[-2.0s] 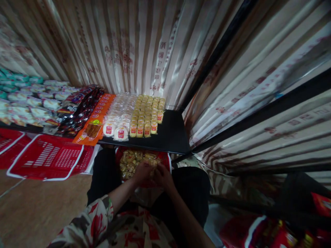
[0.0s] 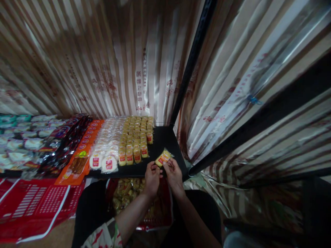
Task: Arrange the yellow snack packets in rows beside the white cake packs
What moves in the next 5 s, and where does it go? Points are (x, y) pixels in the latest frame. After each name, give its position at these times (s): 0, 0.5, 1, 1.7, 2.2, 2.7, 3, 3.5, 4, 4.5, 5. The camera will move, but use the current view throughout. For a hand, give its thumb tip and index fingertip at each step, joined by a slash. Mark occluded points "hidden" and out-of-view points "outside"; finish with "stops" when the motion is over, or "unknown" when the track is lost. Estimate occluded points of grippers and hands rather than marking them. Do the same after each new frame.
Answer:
yellow snack packet: (163, 158) (153, 141) (151, 140) stops
yellow snack packet: hidden hidden hidden hidden hidden hidden hidden hidden (149, 191) (150, 184) (155, 174)
left hand: (157, 167)/(155, 163) (155, 154)/(154, 148) (154, 152)/(151, 147) (153, 151)/(151, 147) (154, 153)/(153, 149) (154, 195)/(158, 189) unknown
right hand: (164, 161)/(165, 158) (154, 144)/(155, 140) (152, 144)/(154, 140) (151, 143)/(152, 143) (153, 147)/(154, 144) (159, 190)/(154, 186) (157, 209)/(153, 205) (156, 207)/(150, 205) (152, 202)/(149, 196) (143, 197)/(144, 196) (150, 182)/(153, 186)

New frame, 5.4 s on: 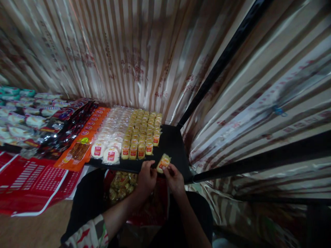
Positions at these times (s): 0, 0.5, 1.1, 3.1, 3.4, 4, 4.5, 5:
yellow snack packet: (164, 163) (160, 145) (157, 145) stops
yellow snack packet: hidden hidden hidden hidden hidden hidden (145, 198) (152, 189)
left hand: (153, 170)/(156, 163) (158, 158)/(159, 151) (159, 158)/(158, 150) (138, 206)/(139, 201) unknown
right hand: (164, 167)/(163, 165) (160, 149)/(161, 146) (160, 147)/(159, 144) (143, 198)/(137, 192) (143, 196)/(138, 191) (145, 194)/(142, 196) (147, 206)/(146, 194) (150, 198)/(150, 186)

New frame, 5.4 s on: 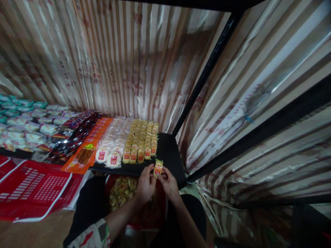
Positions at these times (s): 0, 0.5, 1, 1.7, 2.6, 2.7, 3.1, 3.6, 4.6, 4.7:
yellow snack packet: (158, 168) (157, 153) (154, 153) stops
left hand: (152, 176)/(155, 166) (153, 165)/(154, 158) (153, 166)/(156, 158) (153, 169)/(155, 159) stops
right hand: (157, 173)/(158, 167) (157, 158)/(158, 153) (156, 157)/(157, 151) (164, 150)/(162, 148) unknown

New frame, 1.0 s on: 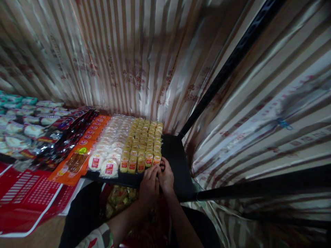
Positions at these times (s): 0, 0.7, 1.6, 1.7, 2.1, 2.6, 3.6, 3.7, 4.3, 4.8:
left hand: (155, 178)/(158, 168) (155, 180)/(158, 167) (153, 179)/(156, 165) (153, 179)/(157, 165) (153, 179)/(156, 165) (154, 179)/(156, 166) (155, 181)/(158, 166) (155, 180)/(158, 166) (136, 208)/(140, 200) (117, 203)/(119, 196)
right hand: (159, 166)/(160, 158) (169, 158)/(166, 154) unknown

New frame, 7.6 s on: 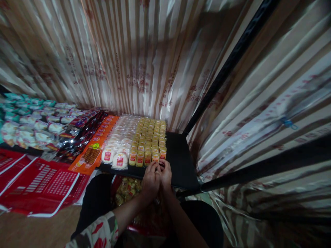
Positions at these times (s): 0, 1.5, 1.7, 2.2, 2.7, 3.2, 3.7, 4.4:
yellow snack packet: hidden hidden hidden hidden (146, 193) (164, 187) (169, 187) (165, 179)
right hand: (158, 165)/(159, 162) (135, 198)/(132, 196) (134, 199)/(131, 197) (139, 195)/(138, 186) (149, 200)/(147, 191) (166, 190)/(166, 182) (172, 185)/(174, 180) (169, 185)/(168, 174)

